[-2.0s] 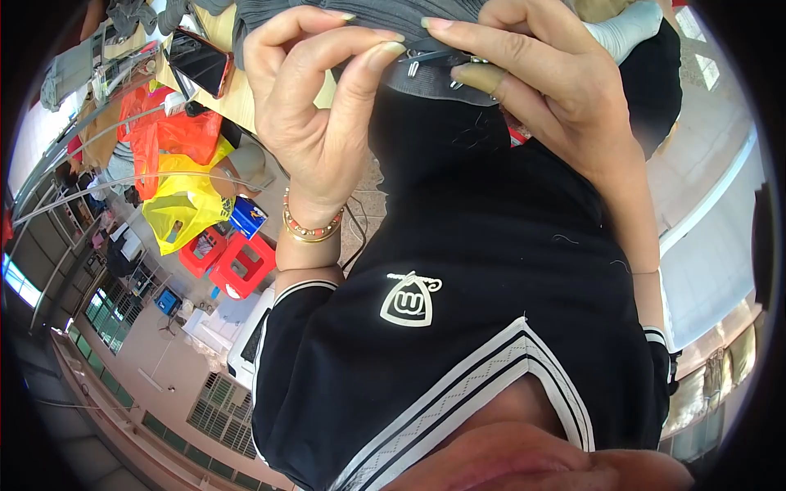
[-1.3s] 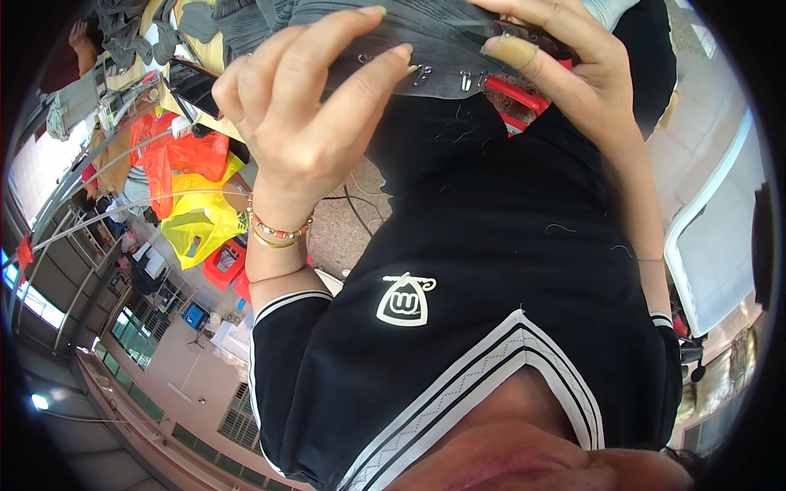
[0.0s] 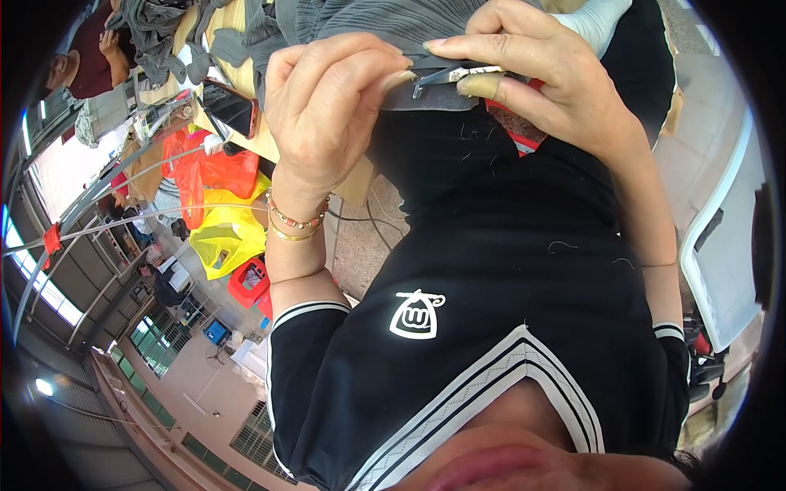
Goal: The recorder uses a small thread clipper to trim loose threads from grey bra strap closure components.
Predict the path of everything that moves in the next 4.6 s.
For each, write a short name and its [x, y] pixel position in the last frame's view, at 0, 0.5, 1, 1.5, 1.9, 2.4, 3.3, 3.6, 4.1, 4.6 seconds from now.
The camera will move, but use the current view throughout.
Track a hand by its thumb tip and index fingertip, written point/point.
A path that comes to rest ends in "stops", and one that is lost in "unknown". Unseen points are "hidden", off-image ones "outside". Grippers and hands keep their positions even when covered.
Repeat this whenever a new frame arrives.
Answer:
small metal thread clipper: [457, 75] [460, 47] [475, 18] [468, 11] [459, 3] [409, 75] [501, 45] [486, 76] [462, 80] [462, 80]
grey ribbed garment with hook closures: [399, 31] [387, 52] [387, 85] [372, 55] [385, 49] [362, 55] [397, 63] [381, 55] [396, 62] [396, 63]
left hand: [389, 67]/[396, 56] [340, 46]/[330, 36] [302, 101]/[288, 93] [379, 100]/[355, 66] [376, 83]/[358, 64] [363, 86]/[347, 77] [403, 105]/[393, 85] [417, 84]/[414, 56] [398, 63]/[405, 43] unknown
right hand: [475, 91]/[436, 42] [464, 69]/[427, 23] [449, 32]/[439, 8] outside [438, 36]/outside [431, 99]/[384, 52] [495, 68]/[474, 22] [487, 98]/[462, 50] [472, 95]/[446, 53] [468, 95]/[439, 54]

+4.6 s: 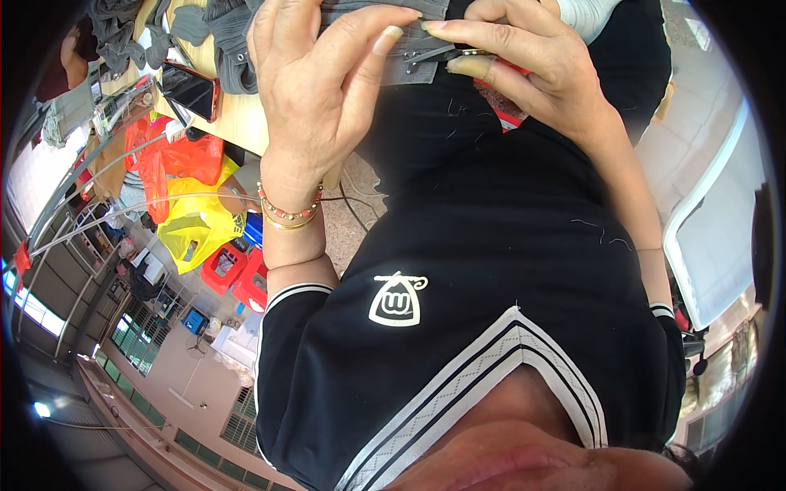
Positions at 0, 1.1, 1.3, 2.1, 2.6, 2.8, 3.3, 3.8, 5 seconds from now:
small metal thread clipper: [457, 53] outside outside hidden hidden hidden hidden hidden [423, 11]
grey ribbed garment with hook closures: [381, 31] outside outside outside outside outside outside outside [347, 13]
right hand: [462, 69]/[433, 21] [490, 15]/outside outside unknown

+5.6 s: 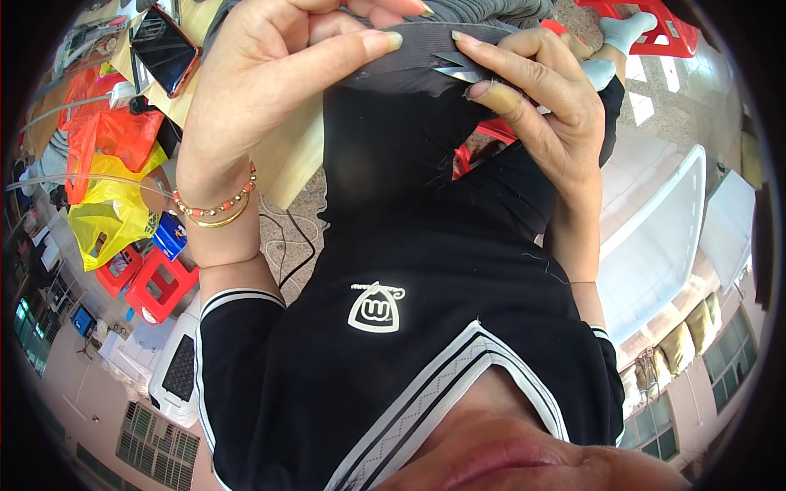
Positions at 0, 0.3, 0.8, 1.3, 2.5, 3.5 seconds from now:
small metal thread clipper: [476, 72] [482, 69] [476, 69] [483, 63] [661, 112] [635, 104]
grey ribbed garment with hook closures: [418, 47] [419, 48] [414, 52] [396, 43] [480, 40] [457, 27]
left hand: [358, 35]/outside [391, 32]/[412, 0] [357, 51]/[378, 11] [305, 31]/outside [330, 46]/[363, 34] [257, 79]/[285, 41]
right hand: [473, 97]/[458, 42] [478, 93]/[463, 43] [463, 98]/[454, 47] [470, 84]/[467, 40] [641, 100]/[632, 86] [625, 95]/[623, 99]

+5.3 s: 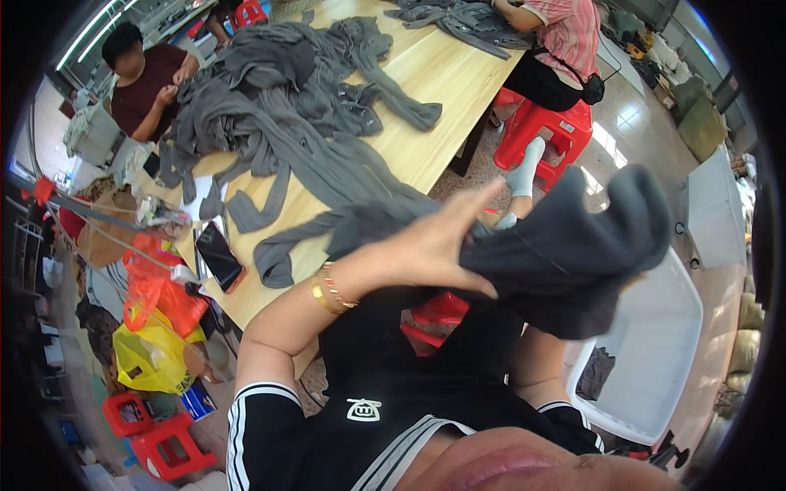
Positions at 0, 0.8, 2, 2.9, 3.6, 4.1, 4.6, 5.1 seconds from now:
small metal thread clipper: hidden [527, 315] [508, 301] [400, 229] [458, 228] [577, 229] [544, 215] [540, 224]
grey ribbed garment with hook closures: [553, 258] [459, 92] hidden hidden [350, 51] [350, 51] hidden hidden
grey ribbed garment with hook closures: hidden hidden [357, 112] [300, 227] [328, 188] [385, 171] [396, 238] [424, 229]
left hand: [488, 292]/[499, 181] [489, 166]/[479, 173] [321, 107]/[326, 100] [260, 264]/[239, 269] [275, 252]/[267, 234] [276, 243]/[282, 213] [288, 254]/[295, 247] [333, 230]/[339, 221]
right hand: [573, 199]/[599, 181] [518, 317]/[510, 310] [493, 307]/[488, 304] [373, 263]/[361, 215] [417, 240]/[419, 225] [543, 224]/[542, 212] [526, 217]/[519, 207] [522, 229]/[513, 221]

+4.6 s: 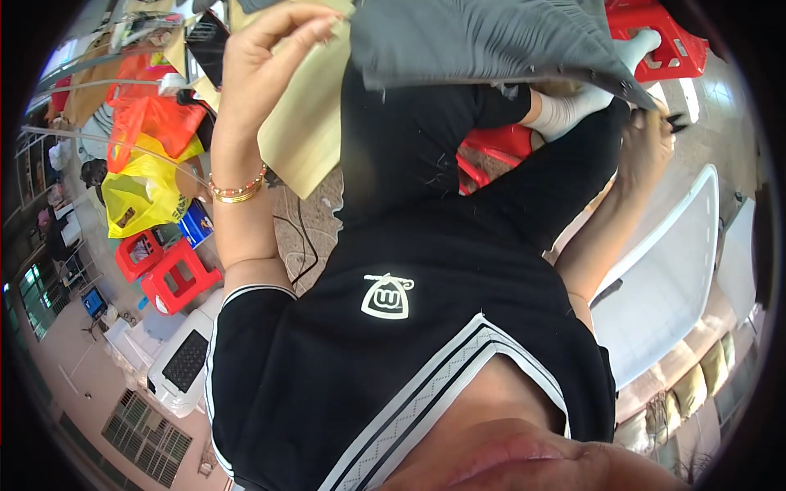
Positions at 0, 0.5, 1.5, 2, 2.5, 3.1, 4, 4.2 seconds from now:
small metal thread clipper: [671, 123] [667, 130] [594, 90] [423, 60] [558, 101] [531, 36] [628, 84] [597, 98]
grey ribbed garment with hook closures: [479, 43] [534, 45] [428, 33] [374, 21] [423, 32] [427, 21] [446, 63] [407, 66]
left hand: [319, 25]/[333, 17] [397, 5]/outside [330, 37]/[347, 30] [324, 44]/[339, 33] [321, 47]/[338, 38] [304, 62]/[316, 56] [293, 110]/[303, 101] [296, 107]/[308, 97]
right hand: [652, 109]/[646, 92] [646, 119]/[638, 101] [561, 88]/[560, 62] [410, 54]/[375, 19] [523, 123]/[513, 118] [494, 34]/[483, 34] [617, 81]/[601, 102] [538, 81]/[534, 80]

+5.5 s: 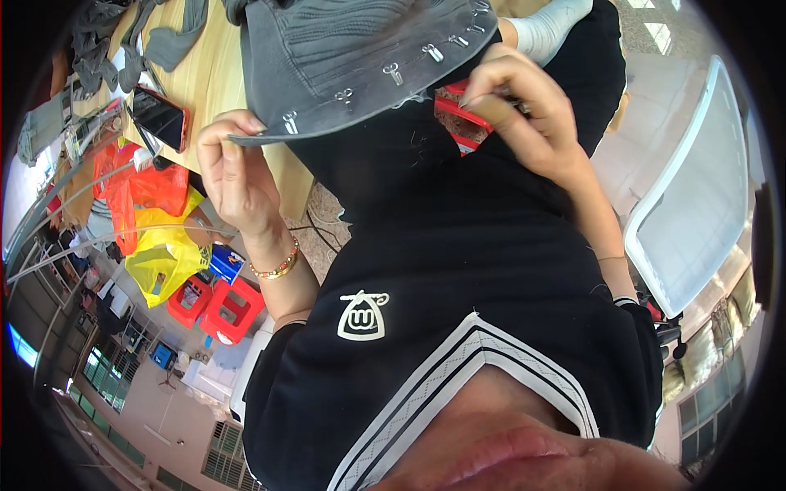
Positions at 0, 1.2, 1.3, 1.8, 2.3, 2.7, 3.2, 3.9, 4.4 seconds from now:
small metal thread clipper: [518, 107] [497, 62] [509, 54] [520, 32] [534, 1] [331, 78] [342, 51] [311, 117] [301, 111]
grey ribbed garment with hook closures: [368, 55] [348, 58] [354, 52] [370, 41] [328, 67] [307, 84] [314, 79] [290, 88] [282, 93]
left hand: [225, 149]/[236, 132] [282, 131]/[268, 109] [292, 127]/[278, 103] [318, 116]/[291, 109] [319, 115]/[290, 109] [268, 128]/[267, 111] [301, 114]/[287, 108] [269, 128]/[274, 112] [269, 133]/[267, 120]
right hand: [476, 103]/[471, 92] [452, 66]/[457, 35] [459, 63]/[463, 38] [525, 40]/[526, 28] [504, 30]/outside [359, 104]/[301, 71] [360, 84]/[309, 43] [337, 135]/[295, 104] [334, 123]/[287, 95]

